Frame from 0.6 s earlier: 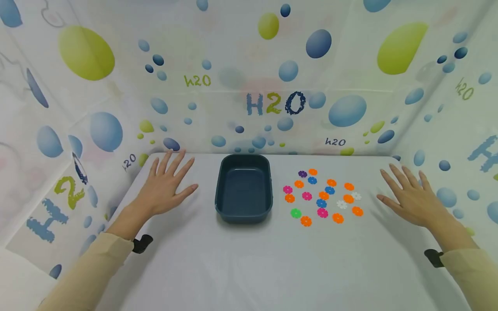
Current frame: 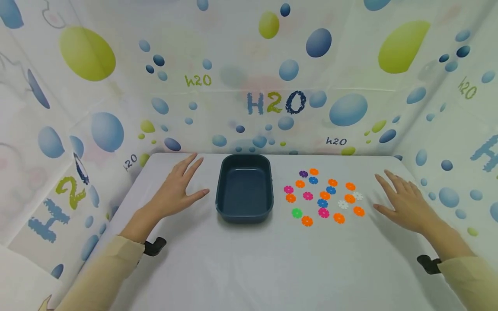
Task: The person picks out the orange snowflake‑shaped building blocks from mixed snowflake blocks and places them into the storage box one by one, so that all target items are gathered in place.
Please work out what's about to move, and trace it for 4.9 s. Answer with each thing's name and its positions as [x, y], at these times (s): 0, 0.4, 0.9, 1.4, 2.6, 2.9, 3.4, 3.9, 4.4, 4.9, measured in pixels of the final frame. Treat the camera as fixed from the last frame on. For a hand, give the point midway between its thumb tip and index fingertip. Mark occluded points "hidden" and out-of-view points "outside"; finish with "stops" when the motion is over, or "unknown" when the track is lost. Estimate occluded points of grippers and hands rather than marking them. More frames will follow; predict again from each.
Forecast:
orange snowflake block: [359, 211] [359, 211] [359, 211] [359, 211] [359, 211] [360, 211] [352, 204] [333, 197] [310, 193] [288, 191]
left hand: [199, 175] [201, 174] [205, 177] [209, 181] [213, 184] stops
right hand: [370, 191] [363, 197] [358, 205] [355, 211] [356, 212] [357, 210] [348, 201] [329, 195] [306, 191] [284, 190]

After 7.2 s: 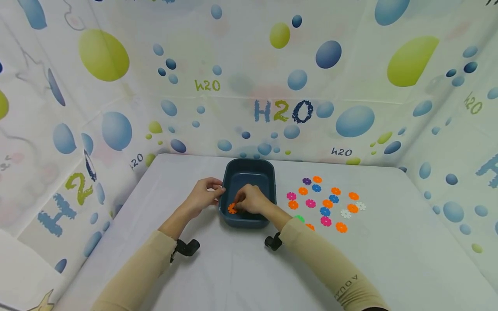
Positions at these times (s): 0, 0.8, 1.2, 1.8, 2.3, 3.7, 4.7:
right hand: [228, 206] [229, 206] [229, 207] [228, 207] [233, 199] [337, 187] [349, 197]

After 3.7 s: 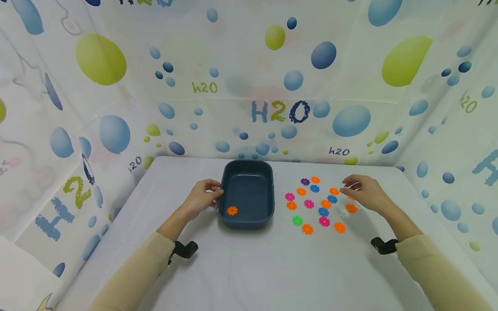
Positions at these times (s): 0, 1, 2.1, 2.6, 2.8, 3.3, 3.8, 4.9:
orange snowflake block: hidden [351, 196] [354, 192] [343, 188] [335, 188] [315, 187] [291, 190] [249, 196]
right hand: [334, 187] [347, 197] [350, 190] [339, 186] [333, 185] [312, 186] [287, 189] [245, 195]

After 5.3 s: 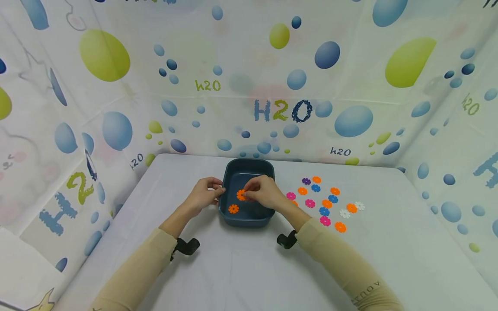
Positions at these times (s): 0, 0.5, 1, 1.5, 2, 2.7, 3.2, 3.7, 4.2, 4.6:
right hand: [238, 193] [231, 195] [231, 196] [230, 197] [230, 197] [235, 193] [256, 190] [287, 192] [324, 191] [341, 198]

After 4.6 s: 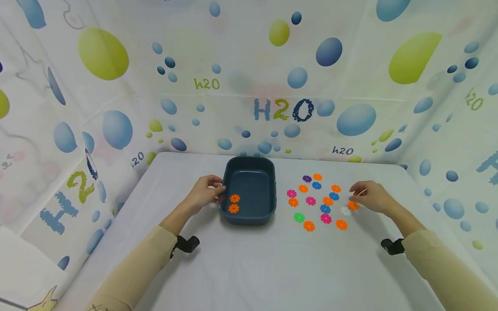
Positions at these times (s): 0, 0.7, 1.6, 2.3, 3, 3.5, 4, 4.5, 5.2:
orange snowflake block: [352, 206] [351, 205] [355, 206] [350, 200] [313, 195] [279, 193] [257, 191] [244, 189] [239, 188]
right hand: [342, 196] [348, 206] [352, 206] [346, 200] [309, 195] [275, 191] [254, 189] [240, 188] [235, 186]

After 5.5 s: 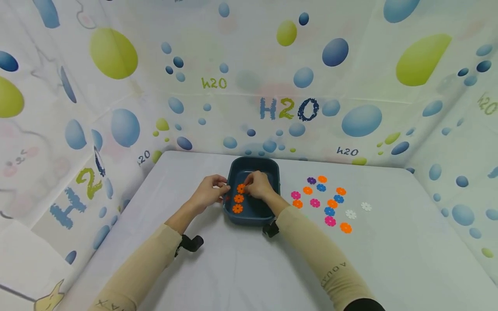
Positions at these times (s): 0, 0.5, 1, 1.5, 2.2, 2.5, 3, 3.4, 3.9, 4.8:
right hand: [238, 188] [236, 189] [237, 188] [244, 183] [297, 187] [319, 195] [341, 215] [346, 228] [341, 229] [341, 225]

